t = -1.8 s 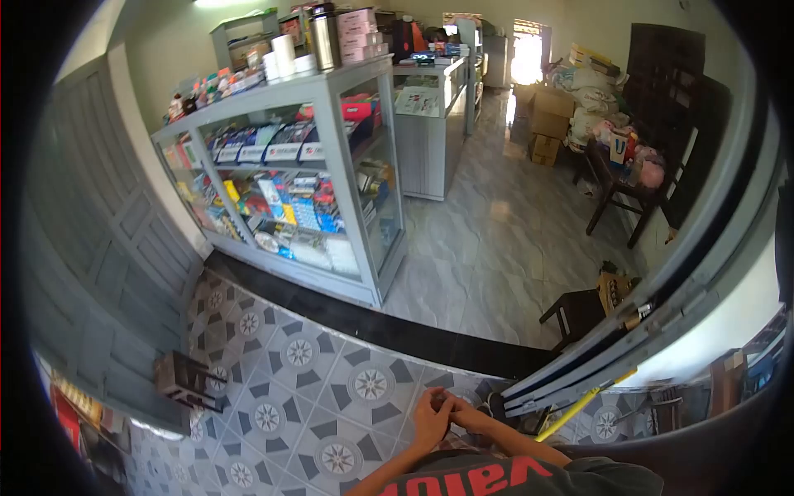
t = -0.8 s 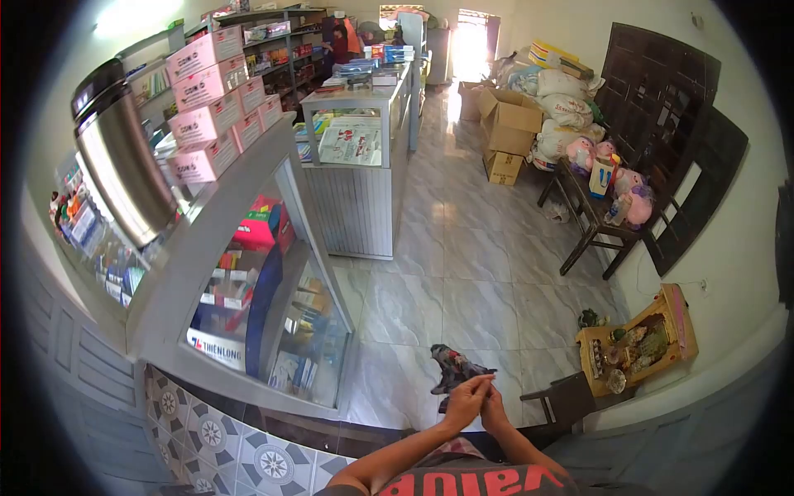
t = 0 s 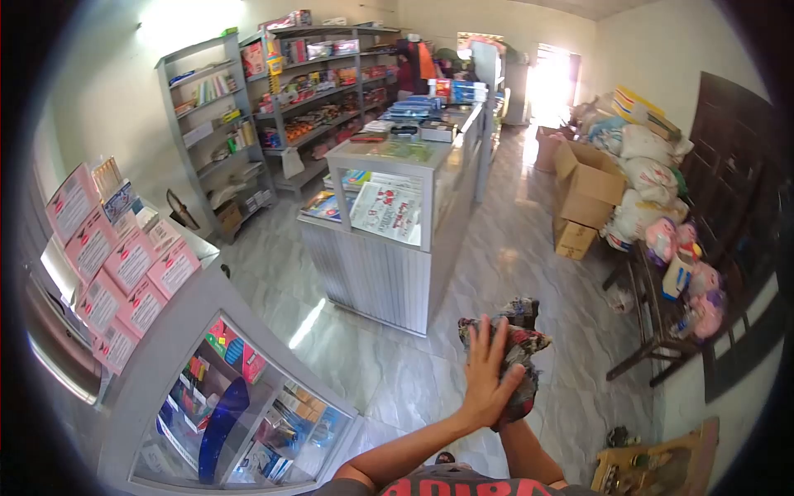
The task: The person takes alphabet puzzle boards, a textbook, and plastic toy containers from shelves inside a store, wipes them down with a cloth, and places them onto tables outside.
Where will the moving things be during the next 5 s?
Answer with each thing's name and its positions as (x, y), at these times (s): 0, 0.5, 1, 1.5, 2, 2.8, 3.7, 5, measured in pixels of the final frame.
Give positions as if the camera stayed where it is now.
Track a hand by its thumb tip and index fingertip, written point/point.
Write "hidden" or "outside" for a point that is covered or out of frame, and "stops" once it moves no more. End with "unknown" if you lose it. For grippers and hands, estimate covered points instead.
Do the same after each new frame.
dark multicolored knitted cloth: (514, 360) (406, 230) (300, 208) (248, 189) (212, 191) (248, 149) (282, 126) (343, 98)
left hand: (523, 367)/(500, 322) (399, 230)/(382, 202) (280, 181)/(277, 182) (226, 173)/(232, 179) (207, 170)/(199, 174) (248, 152)/(245, 148) (277, 128)/(278, 128) (340, 95)/(342, 93)
right hand: (501, 375)/(492, 350) (405, 270)/(404, 256) (304, 236)/(298, 229) (260, 207)/(252, 204) (211, 204)/(209, 206) (246, 151)/(246, 150) (278, 128)/(279, 125) (344, 103)/(346, 104)

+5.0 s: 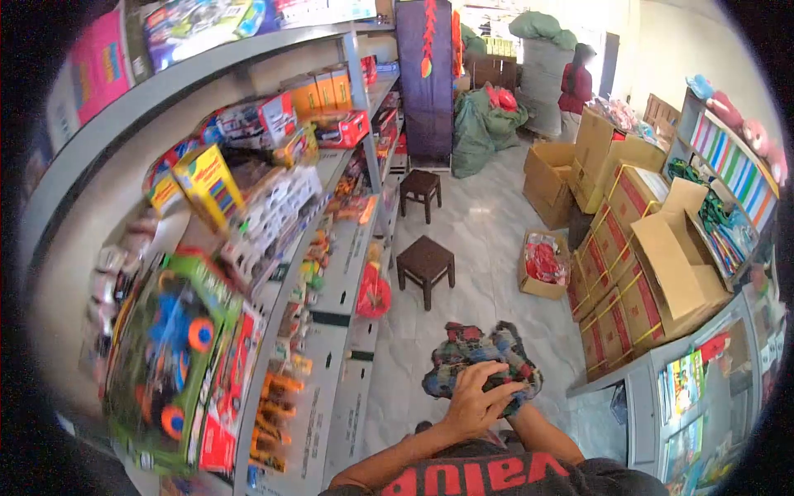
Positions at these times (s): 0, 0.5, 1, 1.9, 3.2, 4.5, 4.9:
dark multicolored knitted cloth: (481, 362) (505, 237) (486, 152) (439, 90) (423, 113) (421, 119) (374, 88)
clear box of bright-capped markers: hidden hidden (362, 88) (362, 88) (376, 100) (346, 114) (346, 114)
left hand: (506, 396)/(520, 382) (533, 239)/(520, 215) (503, 148)/(491, 137) (399, 81)/(392, 74) (389, 94)/(384, 88) (371, 86)/(363, 79) (374, 88)/(367, 78)
right hand: (485, 375)/(481, 356) (510, 242)/(508, 234) (491, 143)/(485, 140) (439, 85)/(430, 83) (423, 110)/(413, 112) (419, 119)/(415, 113) (364, 83)/(364, 76)

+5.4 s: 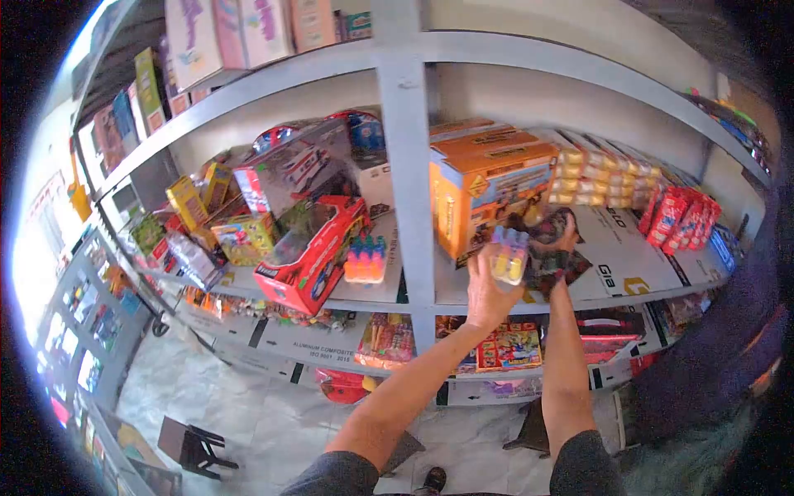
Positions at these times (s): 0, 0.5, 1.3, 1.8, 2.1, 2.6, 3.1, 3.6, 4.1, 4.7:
dark multicolored knitted cloth: (550, 254) (461, 399) (237, 454) (291, 389) (354, 272) (321, 366) (160, 410) (114, 411) (106, 444) hidden
clear box of pastel markers: (507, 257) (385, 400) (239, 441) (246, 426) (236, 417) (207, 424) (159, 443) (123, 458) (120, 471) hidden
clear box of pastel markers: (514, 286) (464, 367) (230, 438) (254, 423) (241, 416) (199, 409) (149, 427) (117, 445) (115, 478) hidden
left hand: (517, 282)/(496, 245) (373, 414)/(348, 377) (220, 436)/(233, 433) (231, 420)/(248, 415) (222, 410)/(240, 401) (186, 412)/(195, 408) (138, 436)/(150, 435) (111, 455)/(115, 445) unknown
right hand: (539, 242)/(556, 222) (465, 380)/(476, 342) (235, 438)/(230, 430) (297, 379)/(326, 364) (335, 274)/(368, 241) (317, 356)/(337, 340) (150, 388)/(158, 388) (107, 395)/(110, 403) (100, 436)/(102, 439) unknown

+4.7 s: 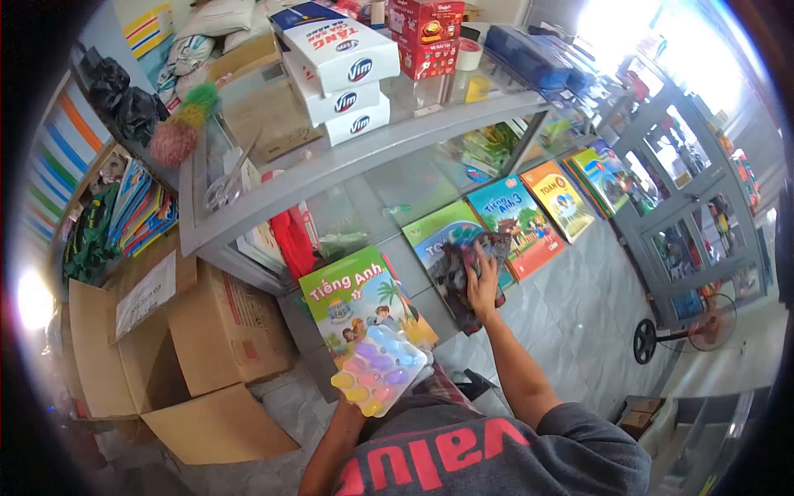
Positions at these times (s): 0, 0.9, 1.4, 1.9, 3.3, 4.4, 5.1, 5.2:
dark multicolored knitted cloth: (469, 275) (542, 297) (522, 255) (430, 274) (664, 235) (698, 207) (702, 203) (706, 209)
clear box of pastel markers: (360, 366) (456, 291) (440, 302) (428, 296) (652, 208) (684, 206) (692, 204) (696, 199)
clear box of pastel markers: (381, 370) (510, 269) (527, 207) (527, 210) (527, 210) hidden hidden hidden
left hand: (365, 345)/(385, 336) (454, 278)/(442, 272) (432, 292)/(413, 286) (435, 287)/(414, 275) (660, 227)/(639, 197) (685, 204)/(684, 209) (695, 213)/(691, 203) (699, 202)/(693, 192)
right hand: (470, 264)/(482, 245) (524, 291)/(522, 238) (519, 218)/(544, 200) (449, 291)/(440, 264) (671, 243)/(668, 235) (696, 208)/(700, 207) (704, 209)/(703, 204) (706, 209)/(705, 206)

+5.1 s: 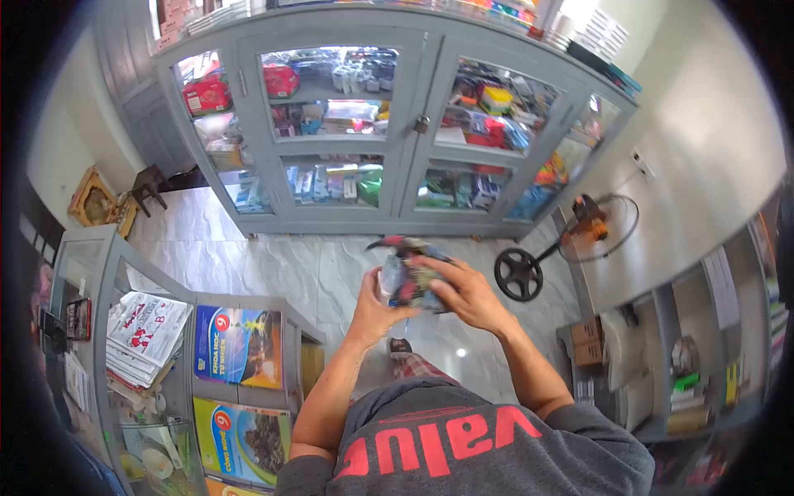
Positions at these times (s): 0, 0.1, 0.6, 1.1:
dark multicolored knitted cloth: (419, 273) (446, 238) (359, 129) (253, 164)
clear box of pastel markers: (399, 280) (401, 247) (338, 148) (248, 130)
left hand: (420, 311)/(397, 270) (412, 259)/(382, 230) (361, 158)/(313, 164) (251, 145)/(223, 128)
right hand: (436, 289)/(426, 260) (448, 246)/(440, 222) (371, 140)/(347, 150) (252, 122)/(235, 133)

